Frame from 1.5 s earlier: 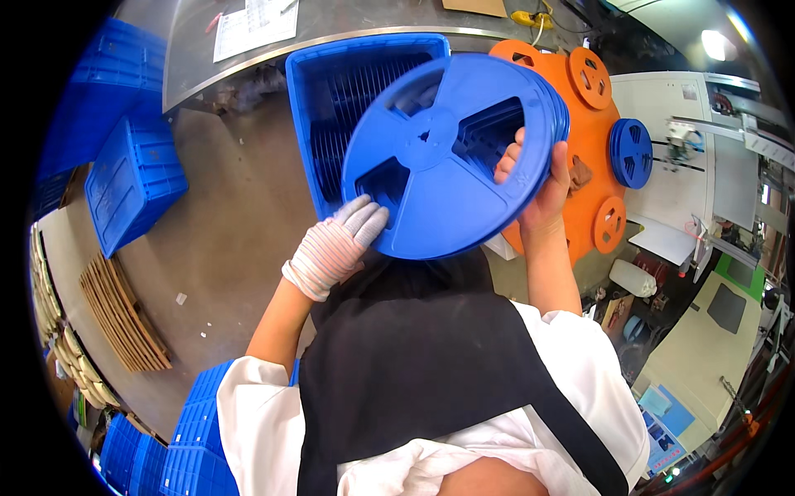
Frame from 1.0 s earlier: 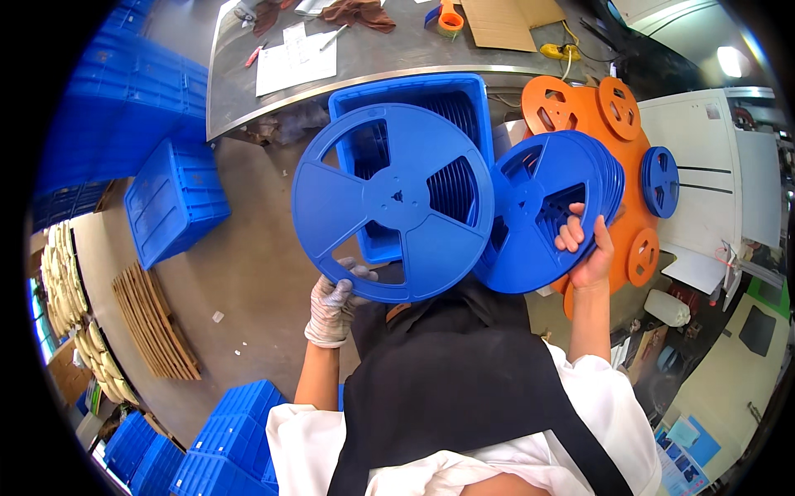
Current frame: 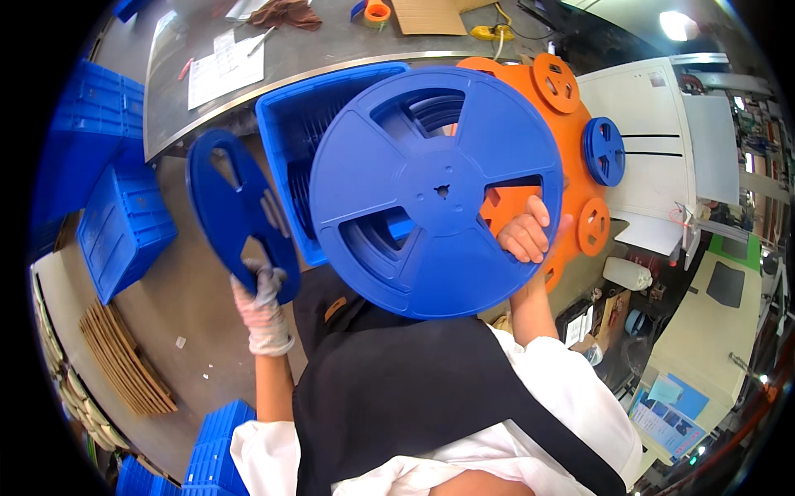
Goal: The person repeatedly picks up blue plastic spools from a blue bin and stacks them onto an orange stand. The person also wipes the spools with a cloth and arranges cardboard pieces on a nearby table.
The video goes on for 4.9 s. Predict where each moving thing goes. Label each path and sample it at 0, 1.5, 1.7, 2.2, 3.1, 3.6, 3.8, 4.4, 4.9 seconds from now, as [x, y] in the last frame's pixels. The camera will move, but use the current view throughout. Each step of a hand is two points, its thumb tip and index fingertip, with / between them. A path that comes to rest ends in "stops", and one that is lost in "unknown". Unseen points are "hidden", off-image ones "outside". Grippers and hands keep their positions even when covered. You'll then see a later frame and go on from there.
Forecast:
stack of blue spools: [437, 188] [446, 202] [441, 215] [428, 229] [477, 199] [456, 205] [464, 212] [472, 204] [441, 186]
blue plastic spool: [437, 192] [444, 202] [438, 215] [422, 228] [323, 202] [287, 200] [287, 185] [302, 166] hidden
blue plastic spool: hidden hidden hidden hidden [468, 201] [447, 205] [456, 211] [464, 205] [440, 185]
left hand: [265, 264]/[259, 261] [482, 221]/[482, 172] [424, 196]/[418, 161] [346, 210]/[326, 182] [288, 285]/[290, 270] [285, 242]/[285, 234] [285, 214]/[283, 209] [306, 201]/[285, 180] [373, 259]/[392, 245]
right hand: [573, 218]/[548, 224] [558, 220]/[525, 235] [549, 229]/[515, 246] [539, 226]/[506, 243] [524, 190]/[486, 189] [514, 203]/[480, 204] [516, 211]/[485, 214] [539, 216]/[505, 217] [562, 209]/[533, 217]

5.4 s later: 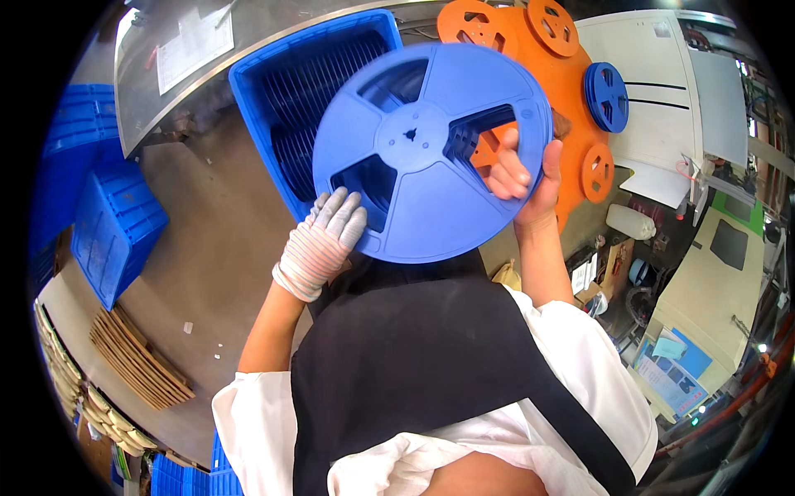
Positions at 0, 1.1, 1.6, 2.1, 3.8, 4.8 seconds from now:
stack of blue spools: [429, 149] [469, 154] [476, 157] [445, 130] [467, 155] [448, 138]
blue plastic spool: [422, 146] [259, 154] [269, 141] hidden hidden hidden
blue plastic spool: hidden [458, 155] [466, 158] [443, 130] [259, 163] hidden
blue plastic spool: hidden hidden hidden hidden [458, 155] [445, 136]
left hand: [347, 235]/[361, 211] [264, 183]/[260, 177] [282, 159]/[266, 149] [358, 214]/[377, 195] [268, 205]/[266, 196] [348, 211]/[359, 188]
right hand: [558, 139]/[508, 138] [517, 150]/[494, 151] [530, 159]/[502, 157] [581, 154]/[551, 157] [544, 151]/[501, 144] [574, 164]/[539, 159]

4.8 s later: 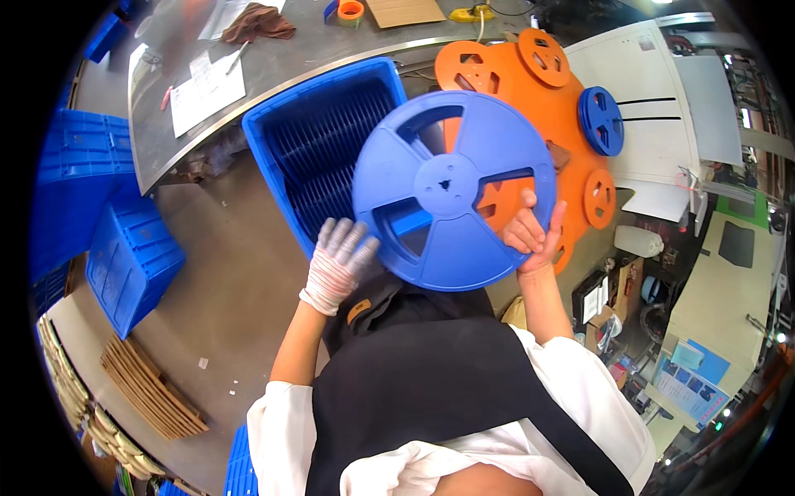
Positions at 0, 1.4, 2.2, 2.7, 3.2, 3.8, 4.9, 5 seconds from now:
stack of blue spools: [451, 188] [416, 233] [475, 189] [477, 198] [465, 207] [470, 209] [378, 206] [370, 221]
blue plastic spool: [448, 187] [414, 233] [373, 184] [331, 204] [275, 212] [278, 192] hidden hidden
left hand: [364, 259]/[373, 238] [420, 272]/[419, 229] [337, 269]/[342, 258] [307, 282]/[308, 269] [283, 242]/[277, 235] [287, 212]/[267, 208] [379, 217]/[344, 174] [439, 242]/[424, 189]
right hand: [567, 201]/[534, 201] [542, 225]/[514, 255] [519, 149]/[488, 157] [516, 176]/[500, 182] [510, 193]/[480, 205] [511, 198]/[485, 210] [495, 183]/[455, 186] [489, 190]/[442, 196]

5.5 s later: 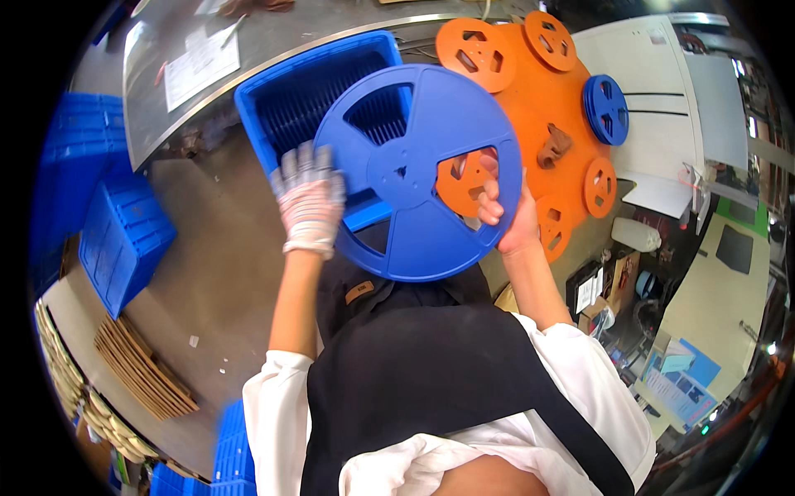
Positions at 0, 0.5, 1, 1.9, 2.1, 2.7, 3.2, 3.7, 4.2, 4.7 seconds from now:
stack of blue spools: [412, 174] [495, 135] [492, 145] [450, 139] [388, 147] [314, 152] [348, 160] [417, 139] [438, 147] [442, 159]
blue plastic spool: hidden hidden [614, 108] [584, 119] [547, 115] [354, 147] [371, 137] [467, 91] [487, 109] [497, 127]
brown wiping cloth: [554, 146] [554, 146] [554, 146] [554, 146] [554, 146] [554, 146] [554, 146] [554, 147] [532, 137] [475, 146]
left hand: [338, 176]/[325, 148] [468, 159]/[447, 136] [485, 150]/[501, 165] [444, 149]/[464, 155] [387, 165]/[410, 165] [302, 194]/[342, 170] [341, 201]/[393, 180] [414, 153]/[440, 155] [450, 159]/[460, 164] [462, 168]/[459, 165]
right hand: [527, 167]/[484, 161] [568, 174]/[532, 159] [563, 151]/[576, 150] [609, 174]/[603, 164] [581, 171]/[575, 158] [481, 162]/[454, 161] [490, 162]/[487, 160] [543, 158]/[562, 158] [535, 133]/[536, 131] [475, 180]/[471, 136]

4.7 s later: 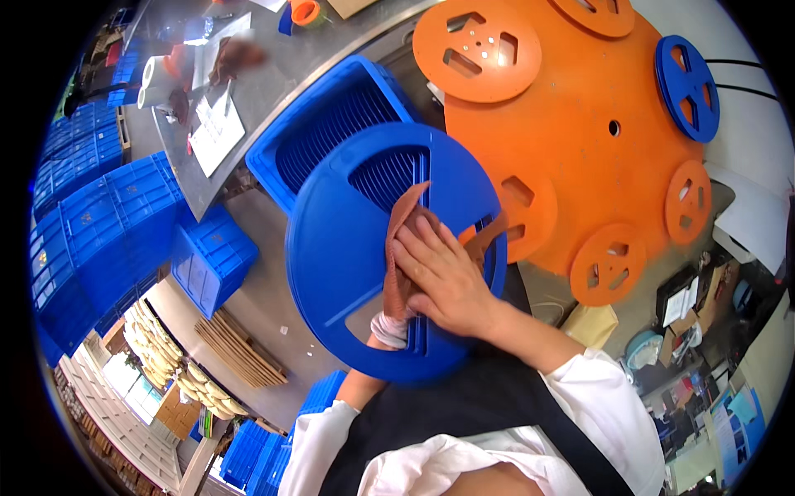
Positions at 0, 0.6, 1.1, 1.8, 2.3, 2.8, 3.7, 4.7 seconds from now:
stack of blue spools: [393, 254] [341, 276] [311, 299] [269, 317] [308, 292] [288, 305] [269, 220] [286, 197]
blue plastic spool: [400, 252] [339, 279] [305, 301] [281, 276] [294, 300] [294, 300] [288, 210] [301, 188]
brown wiping cloth: [416, 246] [376, 274] [589, 113] [578, 118] stops
left hand: [408, 271]/[431, 244] [348, 320]/[376, 278] [302, 325]/[352, 291] [282, 311]/[294, 289] [332, 309]/[332, 291] [306, 313]/[316, 296] [291, 225]/[291, 217] [273, 216]/[273, 212]
right hand: [410, 299]/[395, 246] [382, 326]/[356, 301] [581, 134]/[604, 135] [345, 290]/[339, 263] [290, 365]/[266, 357] [304, 222]/[291, 203] [326, 187]/[309, 184] [329, 186]/[306, 184]

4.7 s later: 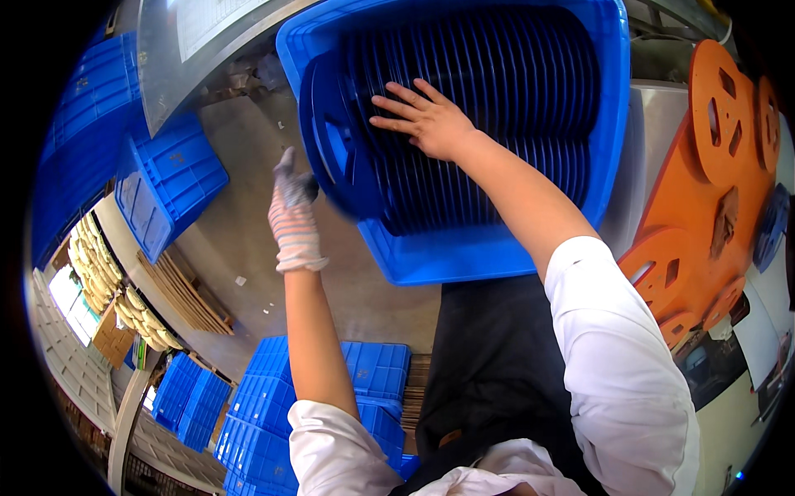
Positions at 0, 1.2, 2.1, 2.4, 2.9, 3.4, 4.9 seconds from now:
open blue plastic bin: [466, 136] [446, 195] [436, 182] [427, 179] [427, 176] [421, 175] [411, 172]
left hand: [300, 167]/[294, 155] [357, 227]/[338, 225] [329, 153]/[299, 140] stops
right hand: [410, 137]/[372, 121] [564, 159]/[580, 158] [558, 147]/[557, 143] [551, 135]/[546, 130] [538, 136]/[535, 130] [521, 143]/[520, 135] [469, 148]/[468, 146]

